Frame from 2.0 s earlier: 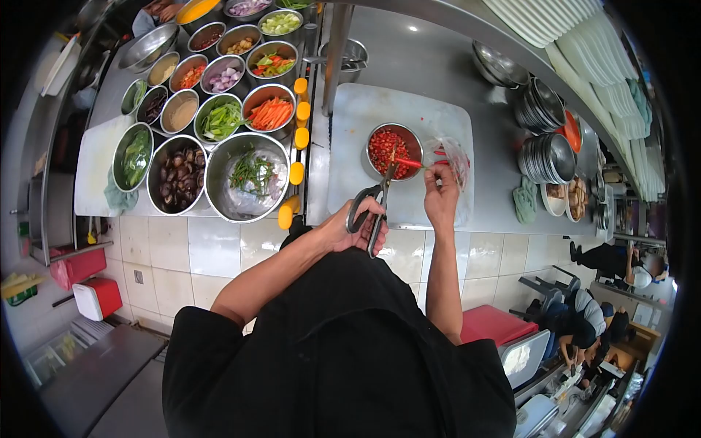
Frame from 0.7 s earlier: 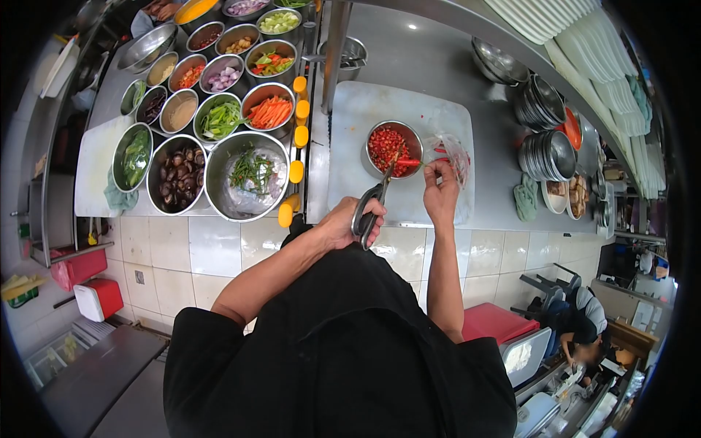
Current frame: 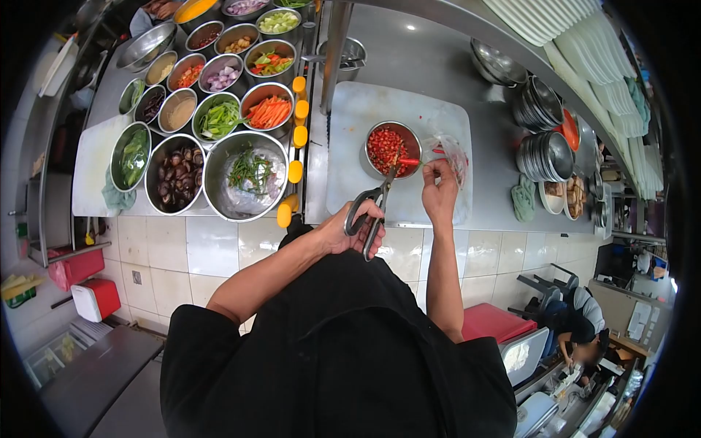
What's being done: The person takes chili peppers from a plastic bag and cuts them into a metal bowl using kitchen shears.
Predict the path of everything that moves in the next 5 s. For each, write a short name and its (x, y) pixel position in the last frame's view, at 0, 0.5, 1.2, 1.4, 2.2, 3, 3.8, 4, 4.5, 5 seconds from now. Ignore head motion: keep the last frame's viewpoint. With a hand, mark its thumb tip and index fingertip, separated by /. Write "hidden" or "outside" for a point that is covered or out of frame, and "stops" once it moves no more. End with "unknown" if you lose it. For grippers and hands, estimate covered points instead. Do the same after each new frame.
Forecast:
black-handled kitchen shears: (379, 197) (378, 197) (381, 199) (382, 197) (380, 199) (381, 200) (362, 215) (368, 196) stops
left hand: (381, 211)/(380, 232) (379, 208)/(381, 228) (382, 212)/(384, 234) (385, 210)/(385, 231) (382, 210)/(381, 228) (384, 215)/(384, 234) (376, 212)/(378, 225) (369, 214)/(369, 228) (363, 218)/(363, 232) (361, 215)/(363, 229)
right hand: (427, 169)/(428, 168) (423, 169)/(424, 168) (422, 170)/(424, 167) (415, 172)/(416, 168) (413, 173)/(415, 169) (411, 171)/(413, 168) (298, 135)/(303, 114) (346, 90)/(351, 72) (420, 113)/(418, 106) (415, 113)/(415, 102)

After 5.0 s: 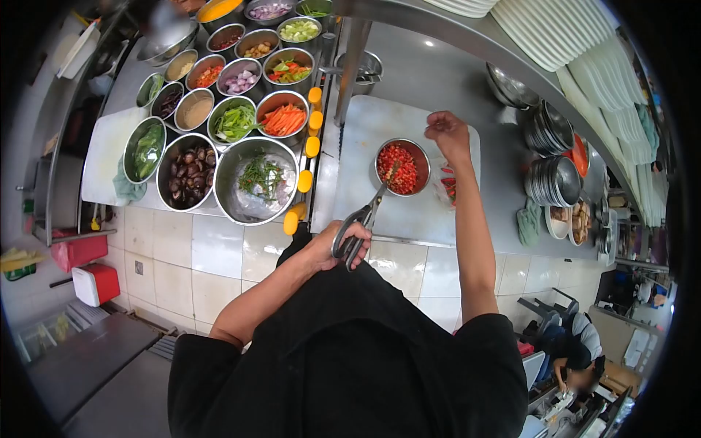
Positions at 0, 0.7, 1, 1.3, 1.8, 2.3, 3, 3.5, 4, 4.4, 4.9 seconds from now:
black-handled kitchen shears: (369, 210) (378, 208) (377, 207) (376, 208) (377, 208) (378, 209) (382, 212) (385, 215) stops
bunch of red chili peppers: hidden hidden hidden (456, 175) (462, 206) (447, 186) (416, 183) stops
left hand: (366, 230)/(367, 243) (375, 227)/(374, 237) (375, 226)/(374, 237) (374, 227)/(374, 235) (374, 226)/(374, 237) (379, 225)/(378, 242) (383, 224)/(383, 243) (388, 227)/(386, 246) stops
right hand: (427, 132)/(427, 121) (447, 172)/(446, 168) (448, 171)/(446, 168) (460, 177)/(464, 177) (473, 207)/(475, 207) (460, 196)/(461, 191) (430, 186)/(430, 181) (427, 186)/(428, 180) (425, 186)/(424, 181) stops

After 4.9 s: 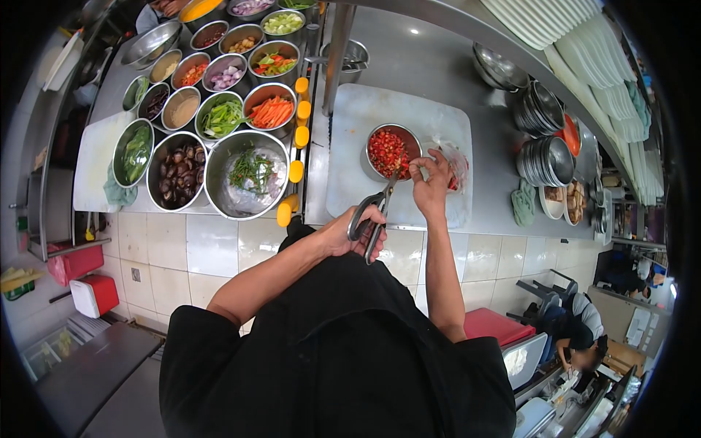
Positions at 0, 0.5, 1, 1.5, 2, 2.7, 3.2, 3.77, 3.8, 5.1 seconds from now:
black-handled kitchen shears: (381, 200) (382, 200) (383, 200) (384, 200) (375, 201) (369, 196) (368, 196) (367, 197) (367, 197) hidden
left hand: (384, 217)/(381, 235) (386, 215)/(385, 234) (386, 214)/(384, 234) (388, 214)/(385, 232) (380, 215)/(378, 229) (371, 214)/(371, 225) stops
right hand: (413, 169)/(412, 164) (409, 169)/(409, 164) (407, 169)/(408, 164) (408, 168)/(410, 163) (374, 135)/(379, 133) (454, 166)/(453, 156) (453, 169)/(449, 161) (447, 172)/(445, 165) (447, 173)/(445, 165) (454, 166)/(455, 164)

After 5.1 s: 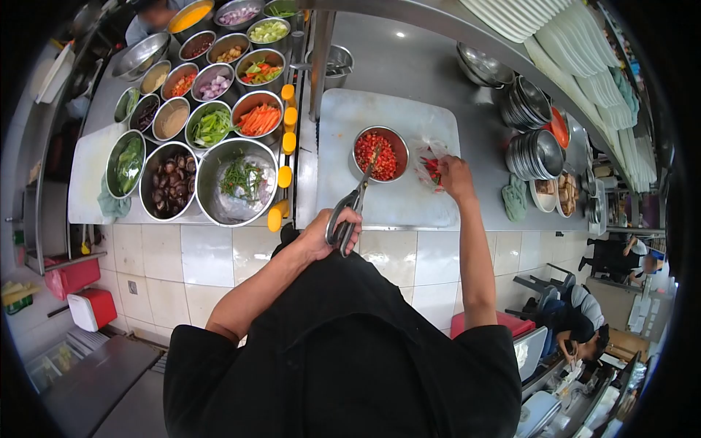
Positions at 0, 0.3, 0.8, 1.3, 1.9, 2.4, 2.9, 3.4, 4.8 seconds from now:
bunch of red chili peppers: (432, 163) (438, 174) (422, 160) (395, 167) stops
right hand: (442, 165)/(443, 163) (446, 175)/(448, 177) (435, 171)/(436, 170) (415, 171)/(416, 169) (411, 169)/(411, 167) (409, 171)/(409, 167) (408, 172)/(408, 169) (404, 173)/(405, 171) (401, 170)/(402, 168)

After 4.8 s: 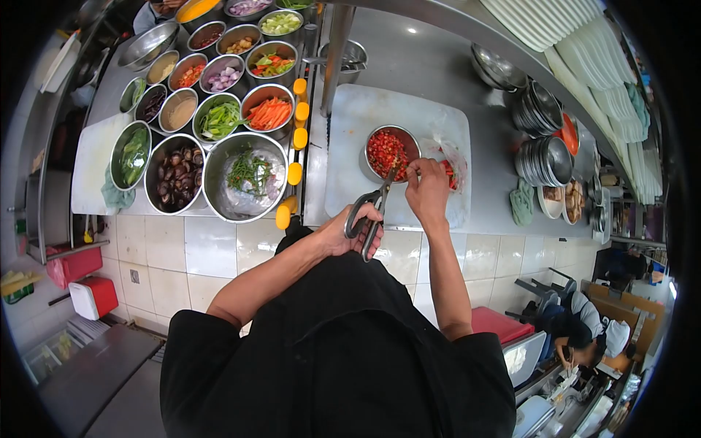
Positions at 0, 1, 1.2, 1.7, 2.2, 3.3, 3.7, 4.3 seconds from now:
bunch of red chili peppers: hidden hidden hidden hidden hidden hidden (444, 154) (457, 167)
right hand: (413, 171)/(414, 170) (337, 124)/(341, 111) (434, 151)/(436, 148) (436, 156)/(431, 146) (434, 158)/(430, 155) (433, 161)/(427, 153) (449, 153)/(450, 151) (467, 177)/(467, 177)

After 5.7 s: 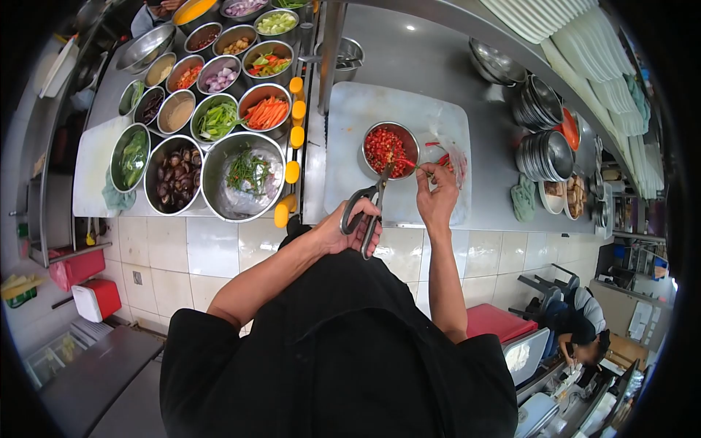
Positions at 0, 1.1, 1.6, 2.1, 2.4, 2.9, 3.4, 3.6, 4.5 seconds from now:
black-handled kitchen shears: (375, 195) (377, 196) (377, 197) (377, 198) (381, 198) (375, 196) (366, 188) (368, 185) (359, 190)
left hand: (376, 208)/(378, 227) (381, 210)/(379, 227) (379, 211)/(379, 230) (382, 213)/(380, 231) (384, 214)/(380, 228) (379, 213)/(376, 229) (370, 201)/(371, 219) (371, 200)/(371, 218) (360, 207)/(361, 220)
right hand: (422, 172)/(424, 168) (413, 173)/(415, 168) (411, 172)/(414, 167) (408, 171)/(411, 167) (407, 170)/(409, 165) (410, 150)/(410, 146) (399, 176)/(400, 177) (390, 172)/(390, 175) (435, 151)/(431, 143)

